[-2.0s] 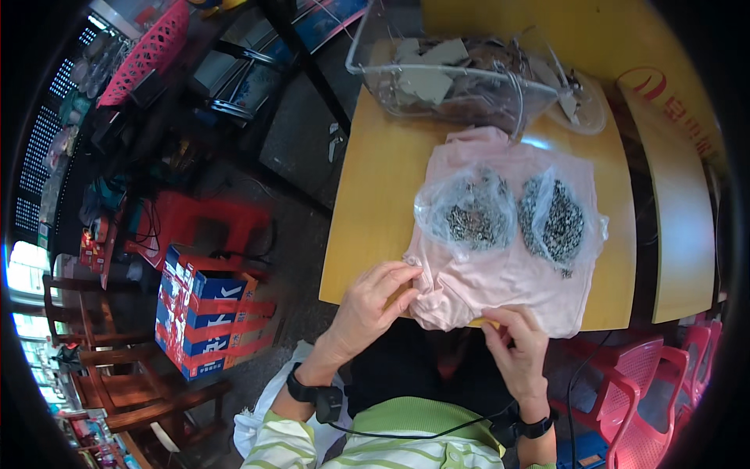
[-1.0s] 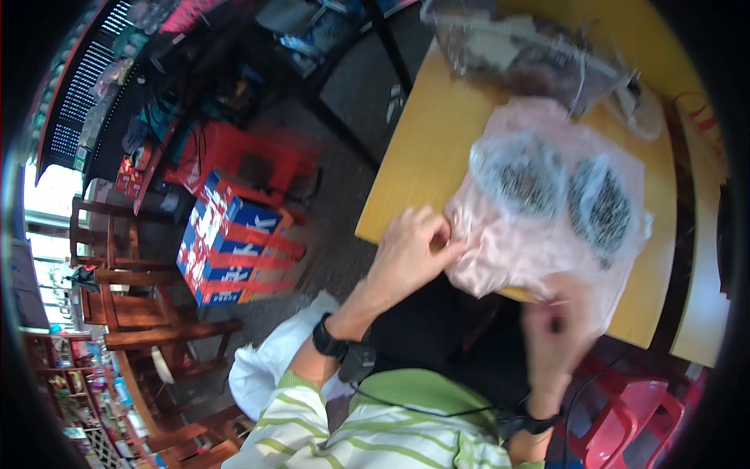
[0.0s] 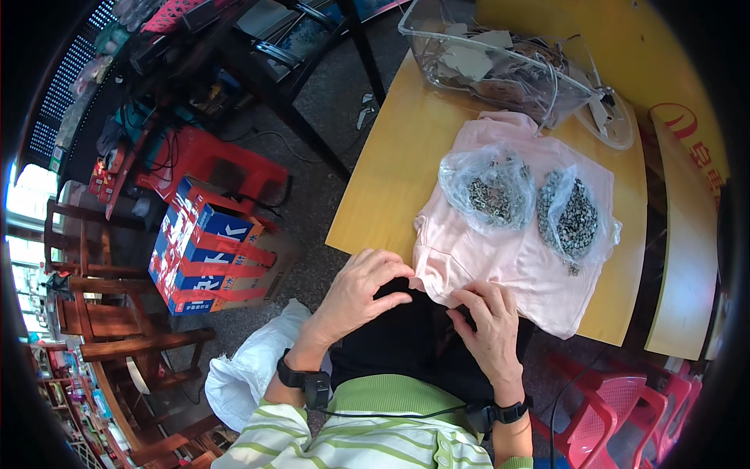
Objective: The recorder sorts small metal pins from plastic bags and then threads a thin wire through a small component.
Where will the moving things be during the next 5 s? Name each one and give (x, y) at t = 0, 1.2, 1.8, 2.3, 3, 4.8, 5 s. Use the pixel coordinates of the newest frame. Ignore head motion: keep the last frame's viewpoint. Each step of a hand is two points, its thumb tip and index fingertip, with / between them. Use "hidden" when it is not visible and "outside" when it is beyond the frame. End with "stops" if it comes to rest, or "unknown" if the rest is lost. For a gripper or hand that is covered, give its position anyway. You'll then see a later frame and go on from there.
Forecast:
pink cloth: (518, 240) (478, 224) (512, 244) (514, 241) (514, 240) (501, 241) (507, 232)
left hand: (412, 293)/(406, 275) (389, 253)/(407, 230) (424, 271)/(441, 252) (414, 258)/(437, 229) (397, 251)/(413, 253) (474, 138)/(458, 130) (468, 118)/(464, 103)
right hand: (460, 313)/(464, 296) (439, 286)/(449, 279) (449, 287)/(466, 275) (462, 283)/(471, 273) (506, 325)/(510, 298) (652, 365)/(648, 367) (637, 235)/(635, 237)

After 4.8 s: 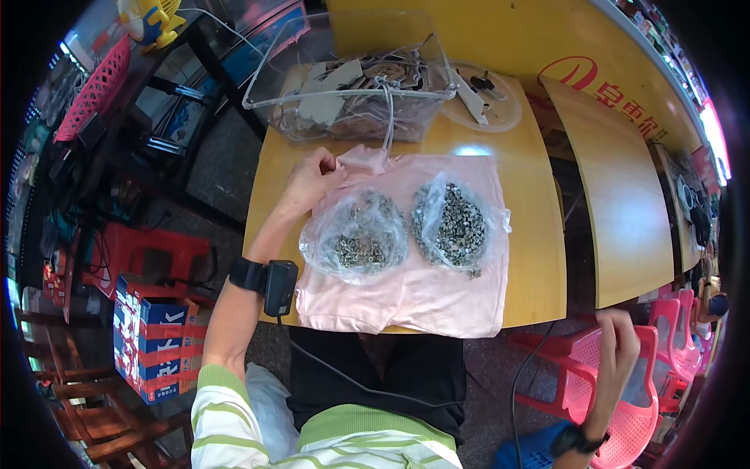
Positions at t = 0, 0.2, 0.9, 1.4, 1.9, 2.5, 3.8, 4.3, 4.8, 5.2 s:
left hand: (345, 176)/(331, 172) (331, 161)/(327, 146) (331, 173)/(326, 166) (321, 166)/(310, 172) (281, 182)/(274, 171) (337, 219)/(327, 210) (380, 219)/(397, 202) (369, 219)/(348, 200) (340, 227)/(318, 236) (300, 225)/(308, 223)
right hand: (605, 330)/(601, 332) (542, 213)/(543, 214) (492, 178)/(494, 173) (482, 166)/(485, 162) (519, 183)/(524, 179) (467, 293)/(478, 280) (407, 214)/(396, 220) (395, 211)/(399, 215) (404, 206)/(397, 217) (418, 201)/(412, 209)

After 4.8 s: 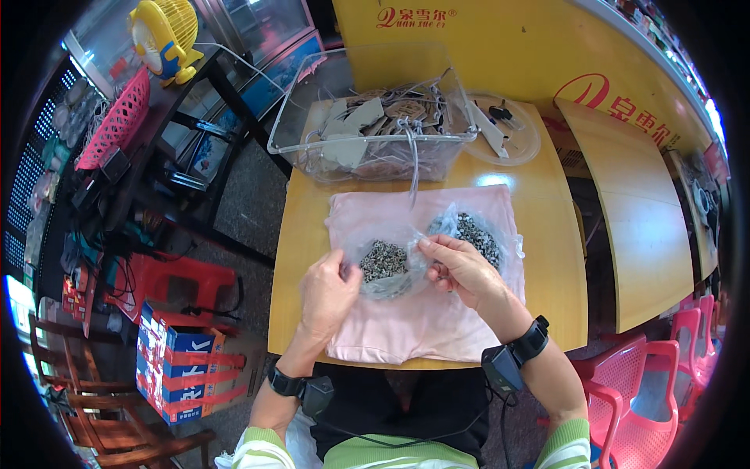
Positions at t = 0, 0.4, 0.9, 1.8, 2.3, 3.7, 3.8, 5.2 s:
plastic bag of small metal pins: (384, 263) (383, 263) (376, 266) (385, 266) (380, 261) (369, 266) stops
plastic bag of round metal caps: (471, 236) (471, 236) (471, 236) (471, 236) (471, 236) (463, 242) (463, 242) (462, 249)
left hand: (364, 262)/(343, 270) (326, 261)/(334, 258) (338, 262)/(338, 261) (373, 292)/(358, 268) (382, 290)/(375, 287) (421, 236)/(419, 234) (420, 237)/(418, 234) (395, 326)/(403, 315)
right hand: (425, 240)/(419, 250) (438, 234)/(433, 242) (426, 241)/(427, 240) (438, 273)/(439, 262) (421, 306)/(428, 299) (510, 218)/(502, 218) (509, 218)/(501, 218) (494, 142)/(504, 135)

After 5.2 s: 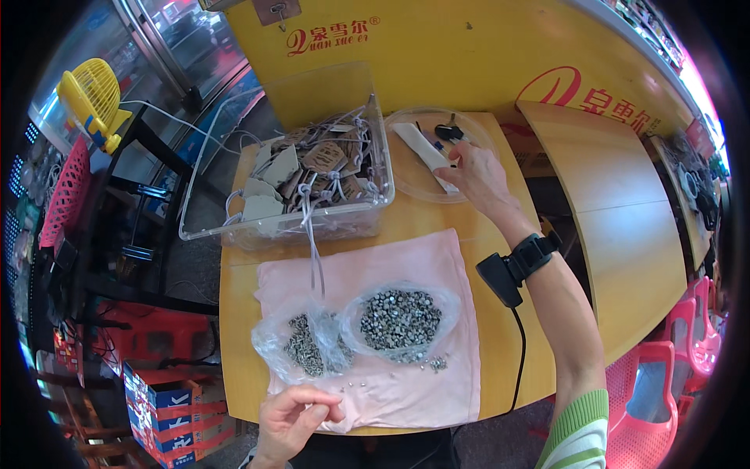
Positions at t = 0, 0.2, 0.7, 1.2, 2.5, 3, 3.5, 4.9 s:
white wiping cloth: (427, 154) (424, 154) (489, 250) outside outside (376, 463) (410, 446) (440, 113)
thin-framed eyeglasses: hidden hidden hidden (376, 443) (413, 439) (424, 439) (412, 416) (554, 380)
left hand: (324, 412)/(332, 401) (314, 413)/(319, 408) (397, 428)/(417, 415) (367, 467)/(379, 436) (379, 456)/(374, 429) (354, 430)/(377, 420) (413, 437)/(432, 415) (440, 128)/(443, 106)
right hand: (443, 172)/(455, 160) (435, 170)/(445, 164) (521, 267)/(520, 269) outside (434, 450)/(428, 445) (437, 438)/(419, 436) (434, 446)/(440, 433) (554, 408)/(552, 399)

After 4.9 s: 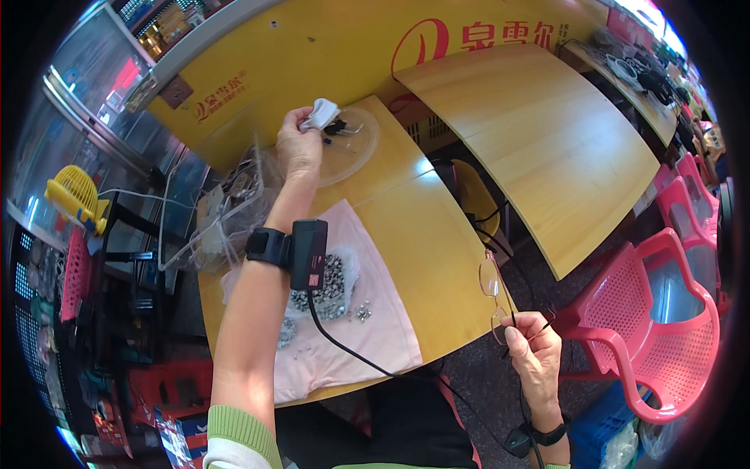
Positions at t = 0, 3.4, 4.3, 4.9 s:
white wiping cloth: (320, 115) (316, 166) stops

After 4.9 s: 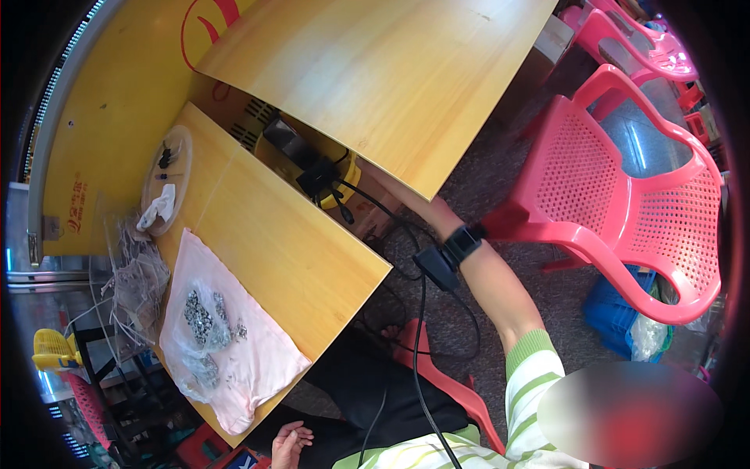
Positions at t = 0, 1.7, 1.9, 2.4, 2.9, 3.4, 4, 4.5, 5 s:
left hand: (296, 432)/(302, 424) (330, 443)/(347, 438) (380, 466)/(388, 455) outside/(347, 466) outside (373, 462)/outside (391, 458)/(379, 464) (448, 449)/(436, 449) outside/(453, 465)
right hand: (380, 165)/(380, 156) (420, 303)/(420, 297) (380, 328)/(383, 321) (488, 340)/(489, 333) (460, 322)/(458, 318) (495, 285)/(483, 283) (507, 292)/(491, 289) (454, 358)/(455, 348) (408, 334)/(397, 323)

